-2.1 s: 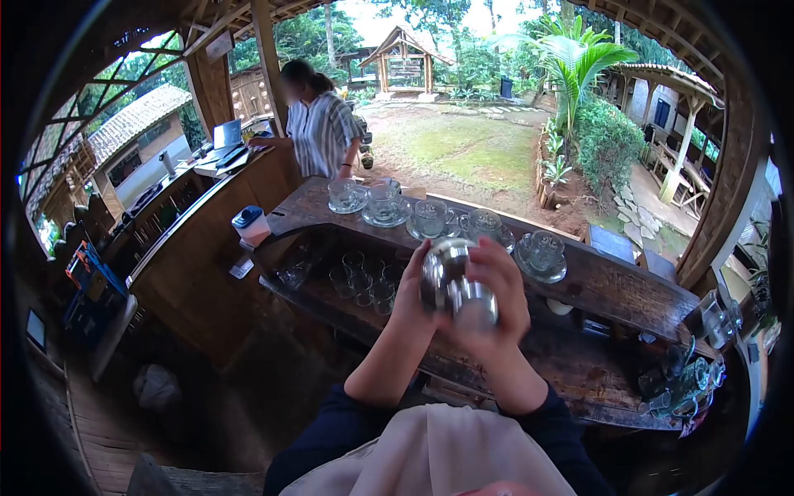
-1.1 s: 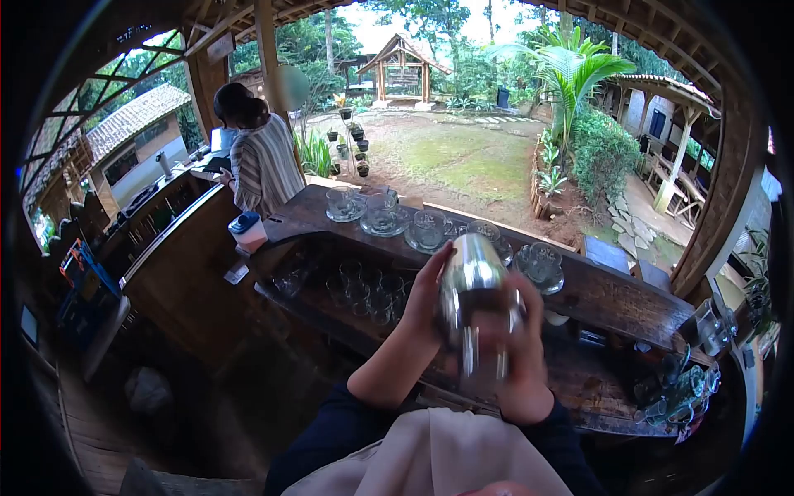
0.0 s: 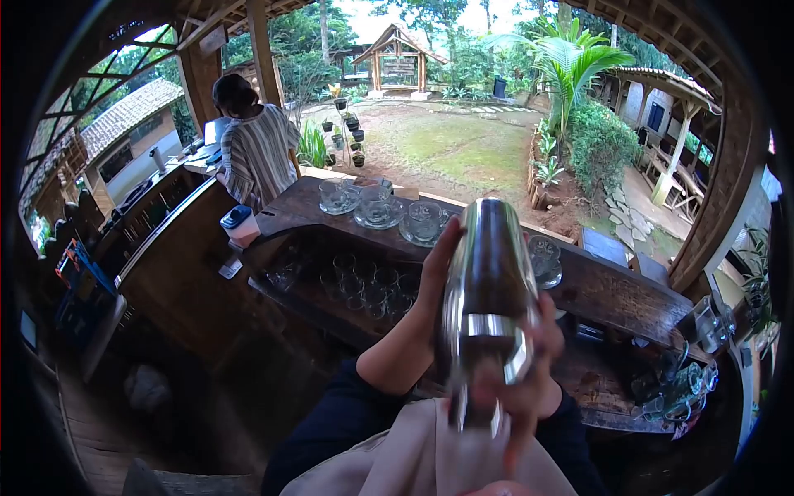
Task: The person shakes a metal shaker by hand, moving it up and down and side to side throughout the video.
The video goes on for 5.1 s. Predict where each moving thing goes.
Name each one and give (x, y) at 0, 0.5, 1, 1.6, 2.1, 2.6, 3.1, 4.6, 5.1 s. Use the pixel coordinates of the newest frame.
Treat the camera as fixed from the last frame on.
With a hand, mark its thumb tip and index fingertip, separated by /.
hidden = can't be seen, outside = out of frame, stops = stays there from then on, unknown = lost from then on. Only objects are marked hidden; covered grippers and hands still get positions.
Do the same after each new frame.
stainless steel cocktail shaker: (489, 310) (473, 282) (479, 280) (511, 305) (516, 343) (530, 351) (513, 341) (434, 284) (423, 296)
left hand: (450, 223)/(511, 228) (451, 230)/(503, 231) (457, 226)/(501, 236) (471, 228)/(510, 231) (487, 229)/(538, 239) (488, 232)/(551, 239) (471, 238)/(530, 230) (401, 248)/(447, 239) (394, 223)/(446, 219)
right hand: (455, 389)/(495, 405) (460, 361)/(473, 333) (485, 387)/(476, 310) (504, 373)/(509, 329) (483, 476)/(495, 423) (527, 429)/(532, 364) (491, 370)/(525, 321) (424, 357)/(414, 349) (421, 389)/(413, 396)

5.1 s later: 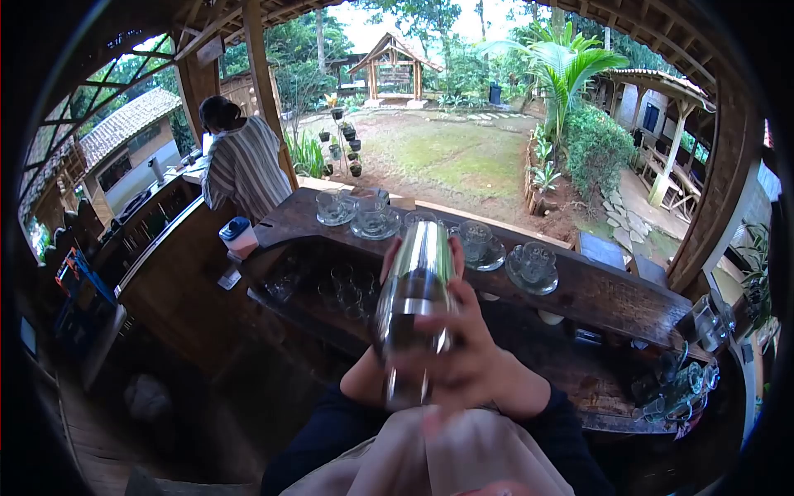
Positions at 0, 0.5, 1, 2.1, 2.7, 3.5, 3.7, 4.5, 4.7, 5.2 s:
stainless steel cocktail shaker: (416, 306) (434, 330) (441, 338) (516, 312) (521, 356) (508, 347) (499, 314) (549, 309) (601, 327) (695, 399)
left hand: (387, 235)/(438, 229) (406, 232)/(473, 239) (410, 233)/(483, 235) (511, 252)/(543, 262) (507, 231)/(558, 249) (488, 227)/(541, 249) (492, 232)/(533, 251) (548, 237)/(581, 261) (590, 252)/(621, 275) (723, 294)/(734, 315)
right hand: (415, 396)/(405, 403) (433, 432)/(428, 453) (428, 439)/(420, 462) (499, 408)/(508, 366) (467, 431)/(478, 488) (466, 434)/outside (474, 395)/(490, 436) (520, 379)/(539, 372) (571, 397)/(604, 383) (659, 433)/(694, 438)

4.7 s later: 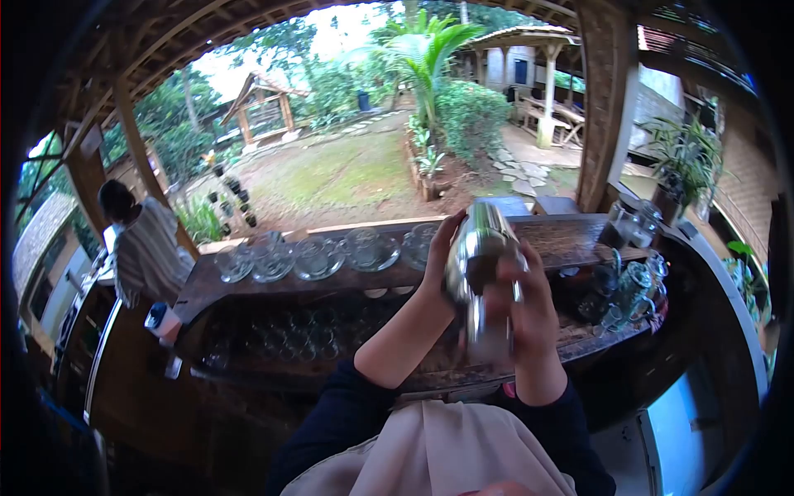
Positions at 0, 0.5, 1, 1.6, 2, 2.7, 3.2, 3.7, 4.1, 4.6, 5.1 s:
stainless steel cocktail shaker: (484, 273) (621, 293) (668, 302) (646, 289) (647, 295) (491, 223) (397, 271) (358, 303) (329, 328) (310, 330) (346, 329)
left hand: (455, 212)/(495, 219) (606, 189)/(630, 202) (654, 196)/(667, 200) (632, 189)/(643, 180) (625, 189)/(639, 175) (439, 212)/(474, 205) (341, 263)/(378, 237) (318, 293)/(343, 270) (288, 318)/(314, 288) (275, 319)/(294, 302) (310, 320)/(333, 302)
right hand: (477, 346)/(494, 320) (593, 341)/(636, 329) (635, 331)/(691, 319) (622, 328)/(662, 312) (614, 333)/(673, 322) (502, 271)/(517, 220) (420, 335)/(420, 292) (377, 343)/(365, 306) (351, 361)/(335, 330) (333, 373)/(320, 342) (363, 372)/(350, 338)

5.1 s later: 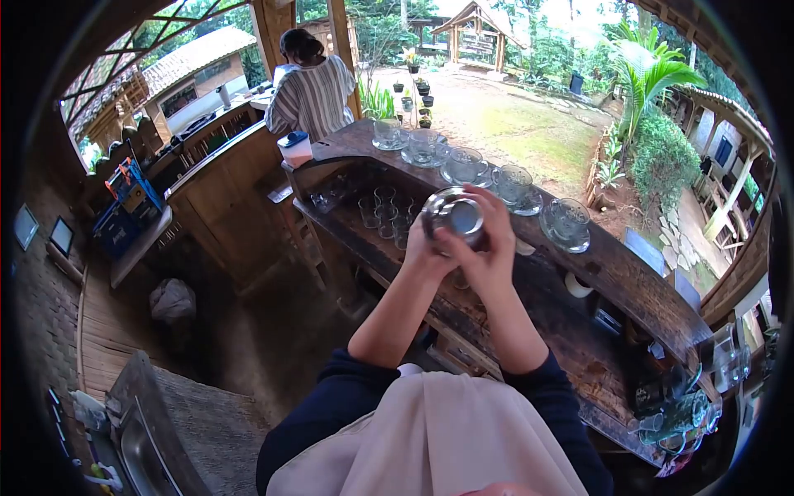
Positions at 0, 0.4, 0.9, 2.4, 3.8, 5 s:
stainless steel cocktail shaker: (454, 218) (473, 240) (465, 223) (613, 234) hidden (737, 388)
left hand: (428, 197)/(458, 195) (453, 206)/(486, 201) (442, 195)/(473, 195) (618, 181)/(646, 210) unknown
right hand: (441, 258)/(453, 218) (462, 283)/(485, 243) (458, 255)/(484, 219) (587, 251)/(649, 224) unknown

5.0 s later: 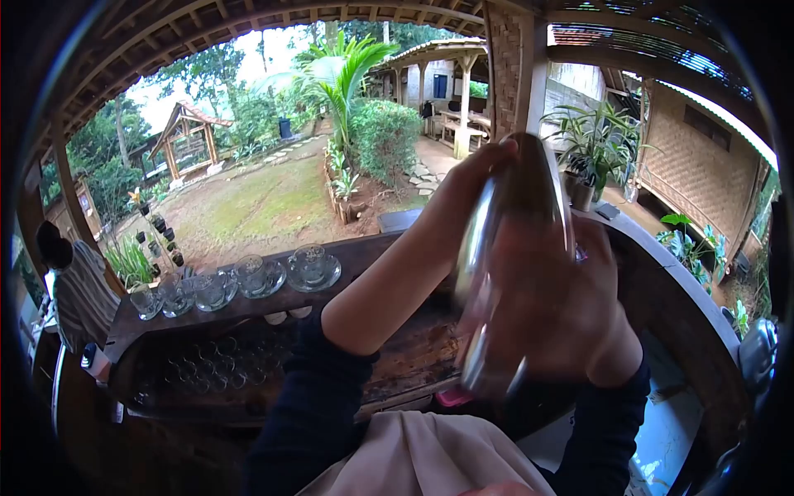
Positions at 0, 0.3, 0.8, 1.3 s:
stainless steel cocktail shaker: (515, 258) (431, 175) (266, 229) (166, 257)
left hand: (489, 150)/(528, 153) (413, 141)/(448, 136) (277, 196)/(307, 188) (166, 242)/(181, 232)
right hand: (496, 300)/(501, 277) (420, 227)/(411, 182) (248, 291)/(227, 245) (145, 307)/(131, 268)

